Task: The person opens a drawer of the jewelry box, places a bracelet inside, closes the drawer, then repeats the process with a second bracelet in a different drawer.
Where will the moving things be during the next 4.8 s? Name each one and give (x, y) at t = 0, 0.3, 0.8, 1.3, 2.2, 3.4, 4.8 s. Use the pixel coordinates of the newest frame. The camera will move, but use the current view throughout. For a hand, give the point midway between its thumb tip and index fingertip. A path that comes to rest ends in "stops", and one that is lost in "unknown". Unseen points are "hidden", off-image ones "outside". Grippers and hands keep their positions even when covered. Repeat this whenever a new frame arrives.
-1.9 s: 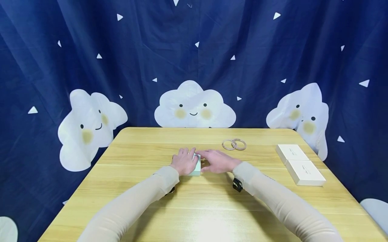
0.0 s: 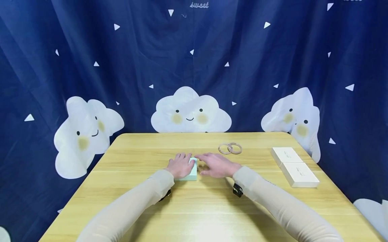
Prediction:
mint green jewelry box: (187, 169) (186, 169) (186, 169) (186, 170) (187, 169) (179, 168) (164, 168)
left hand: (192, 157) (191, 157) (192, 157) (189, 158) (185, 169) (176, 167) (161, 168)
right hand: (196, 165) (194, 166) (193, 167) (192, 166) (190, 168) (182, 167) unknown

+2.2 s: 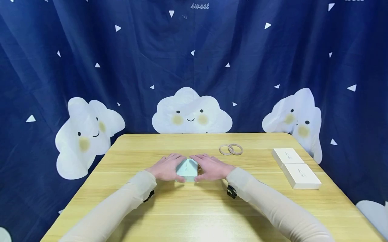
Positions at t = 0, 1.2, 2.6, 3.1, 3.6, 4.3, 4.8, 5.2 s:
mint green jewelry box: (187, 170) (180, 169) (164, 169) stops
left hand: (185, 169) (177, 168) (161, 169) (165, 166) (169, 158) stops

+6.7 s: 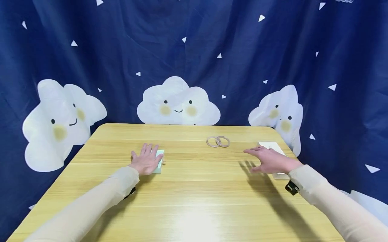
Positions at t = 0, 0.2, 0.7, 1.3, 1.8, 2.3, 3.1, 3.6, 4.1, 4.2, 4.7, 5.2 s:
right hand: (247, 161) (252, 162) (265, 163) (271, 166) stops

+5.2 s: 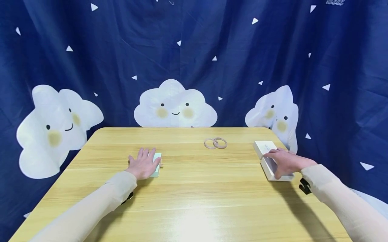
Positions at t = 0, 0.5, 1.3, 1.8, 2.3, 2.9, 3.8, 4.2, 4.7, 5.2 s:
white jewelry box: (277, 168) (273, 166) (263, 162) (256, 160) (246, 158) (234, 156) (217, 156) (211, 157) (205, 157) (198, 158)
right hand: (269, 168) (265, 165) (255, 161) (248, 159) (237, 158) (225, 157) (208, 157) (202, 158) (196, 159) (189, 159)

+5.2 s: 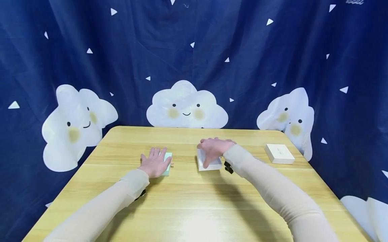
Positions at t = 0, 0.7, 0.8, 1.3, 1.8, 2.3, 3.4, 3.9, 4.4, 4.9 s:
white jewelry box: (209, 159) (202, 160) stops
right hand: (199, 159) (193, 160) (192, 160) (191, 161) (191, 161) (191, 161) (200, 161) (206, 156) (212, 158) (214, 160)

